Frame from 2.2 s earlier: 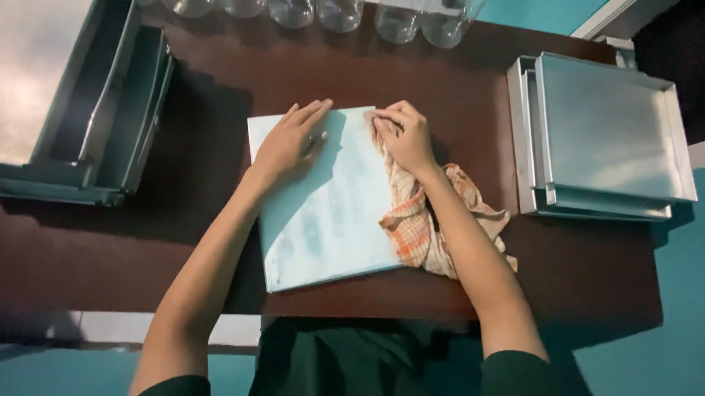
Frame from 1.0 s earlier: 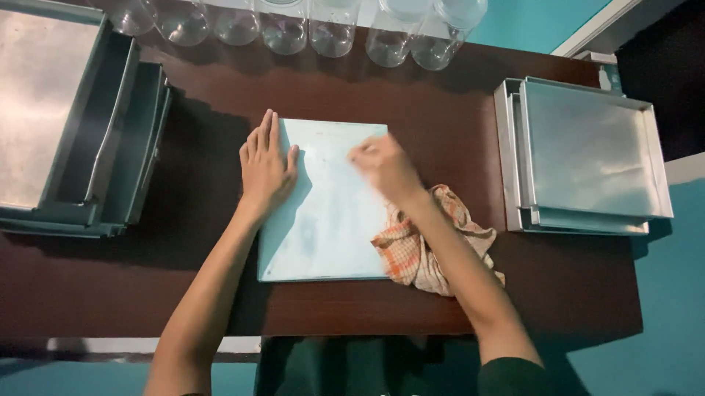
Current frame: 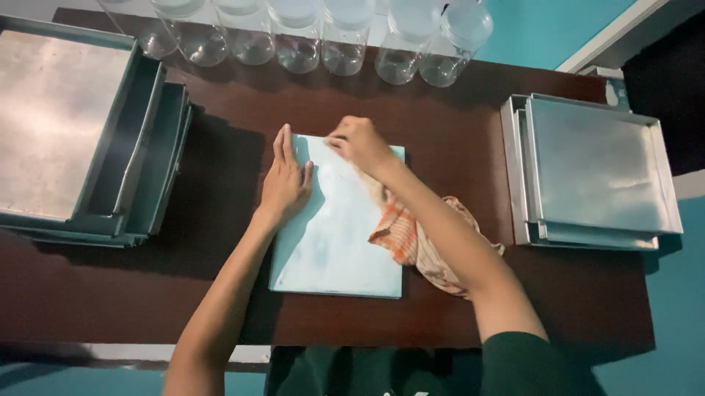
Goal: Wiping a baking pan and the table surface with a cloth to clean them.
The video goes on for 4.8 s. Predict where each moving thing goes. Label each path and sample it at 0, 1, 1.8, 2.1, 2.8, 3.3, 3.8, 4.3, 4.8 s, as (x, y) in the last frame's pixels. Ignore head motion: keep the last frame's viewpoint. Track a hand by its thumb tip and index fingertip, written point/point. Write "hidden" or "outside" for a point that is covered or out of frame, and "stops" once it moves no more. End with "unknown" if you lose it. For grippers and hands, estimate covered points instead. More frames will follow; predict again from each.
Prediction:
rectangular metal baking pan: (339, 217) (345, 215) (346, 212) (346, 210) (342, 190) (352, 164) (348, 172) (348, 175) (344, 185)
orange and beige checked cloth: (421, 236) (422, 262) (426, 256) (423, 255) (450, 246) (439, 252) (439, 245) (438, 238) (440, 245)
left hand: (311, 161)/(288, 124) (314, 162)/(296, 130) (311, 160)/(294, 128) (312, 157)/(294, 129) (291, 153)/(276, 122) (314, 176)/(300, 144) (336, 182)/(334, 146) (337, 186)/(336, 151) (337, 198)/(324, 163)
right hand: (327, 140)/(327, 141) (368, 250)/(365, 250) (326, 229)/(318, 223) (390, 188)/(378, 176) (387, 254)/(390, 216) (431, 185)/(420, 171) (418, 171)/(411, 159) (417, 154)/(417, 152) (415, 182)/(419, 177)

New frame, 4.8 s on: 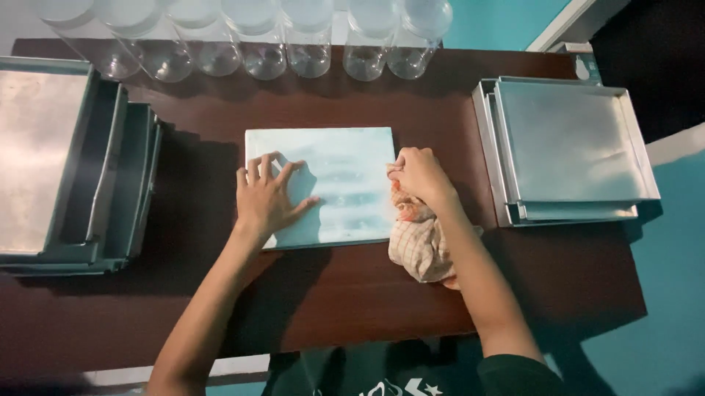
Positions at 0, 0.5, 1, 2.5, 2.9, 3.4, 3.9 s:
orange and beige checked cloth: (423, 236) (421, 224) (439, 234) (411, 221) (409, 210) (249, 128) (278, 137)
left hand: (315, 201)/(299, 167) (309, 170)/(306, 135) (309, 165)/(305, 134) (296, 162)/(309, 136) (293, 147)/(283, 112) (249, 156)/(252, 112) (332, 136)/(329, 120)
right hand: (392, 176)/(396, 171) (380, 142)/(386, 138) (372, 240)/(371, 243) (413, 262)/(406, 174) (426, 197)/(419, 171) (348, 157)/(351, 126) (340, 165)/(353, 127)

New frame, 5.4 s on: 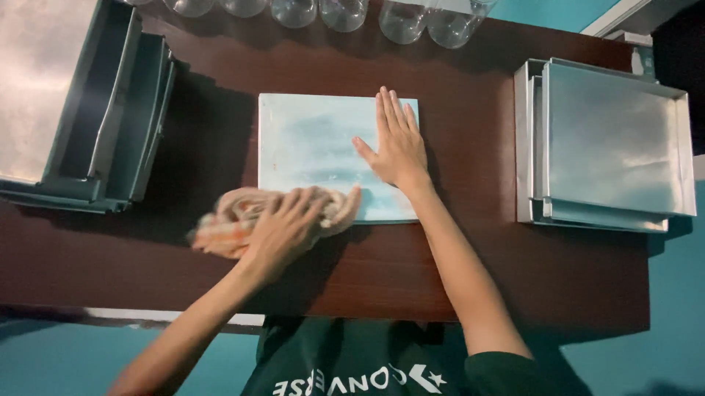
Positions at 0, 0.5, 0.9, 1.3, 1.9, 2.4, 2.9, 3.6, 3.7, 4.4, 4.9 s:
rectangular metal baking pan: (339, 158) (336, 159) (338, 160) (336, 164) (337, 163) (339, 162) (343, 161) (361, 179) (362, 179) (362, 179) (365, 163)
orange and beige checked cloth: (270, 218) (324, 204) (271, 115) (290, 129) (262, 198) (256, 153) (243, 204) (281, 93) (255, 93) stops
left hand: (310, 226)/(325, 199) (362, 216)/(372, 199) (313, 107)/(288, 83) (333, 137)/(325, 109) (295, 187)/(280, 163) (264, 151)/(257, 115) (264, 199)/(245, 164) (293, 88)/(310, 51) (283, 97)/(277, 63) (295, 151)/(267, 137) (298, 145)/(278, 112)
right hand: (351, 139)/(376, 97) (353, 139)/(374, 98) (356, 138)/(375, 96) (352, 140)/(374, 102) (354, 139)/(372, 100) (356, 136)/(377, 99) (359, 138)/(380, 101) (384, 154)/(403, 114) (384, 154)/(403, 115) (425, 149)/(458, 131) (431, 158)/(457, 138)

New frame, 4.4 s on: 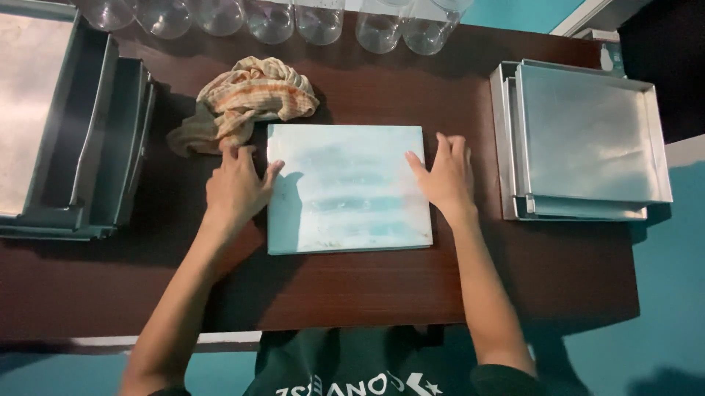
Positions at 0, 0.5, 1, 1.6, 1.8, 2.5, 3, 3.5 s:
rectangular metal baking pan: (348, 188) (349, 172) (360, 127) (352, 124) (353, 125) (352, 138) (350, 139) (363, 146)
left hand: (280, 165)/(251, 152) (282, 159)/(260, 128) (229, 129)/(226, 91) (271, 127)/(262, 103) (275, 130)/(265, 104) (272, 133)/(262, 112) (267, 128)/(259, 113) (282, 149)/(273, 125)
right hand: (408, 154)/(439, 134) (414, 163)/(438, 142) (465, 132)/(474, 145) (438, 145)/(452, 136) (425, 157)/(443, 131) (432, 145)/(436, 138) (432, 142)/(434, 141) (443, 140)/(446, 139)

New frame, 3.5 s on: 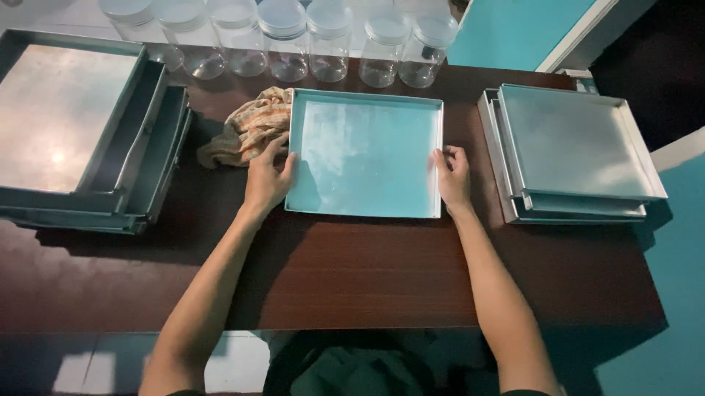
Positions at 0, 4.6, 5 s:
rectangular metal baking pan: (366, 154) (99, 108) (99, 108)
right hand: (437, 149)/(441, 150) (423, 158)/(422, 160) (428, 156)/(427, 157)

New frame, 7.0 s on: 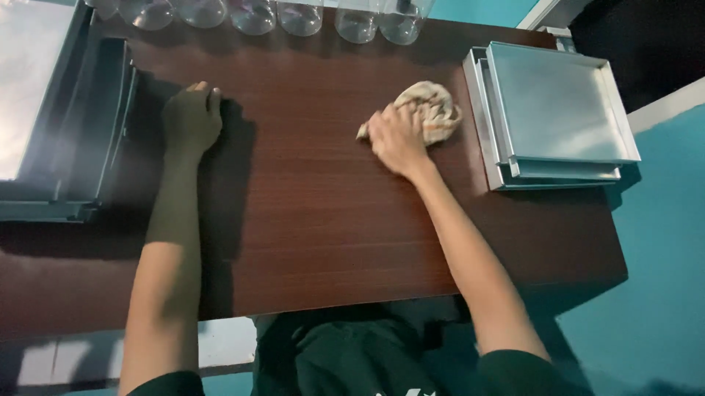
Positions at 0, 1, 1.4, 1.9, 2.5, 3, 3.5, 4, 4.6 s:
right hand: (371, 128)/(376, 126) (372, 150)/(379, 148) (376, 150)/(373, 142) (378, 141)/(371, 134) stops

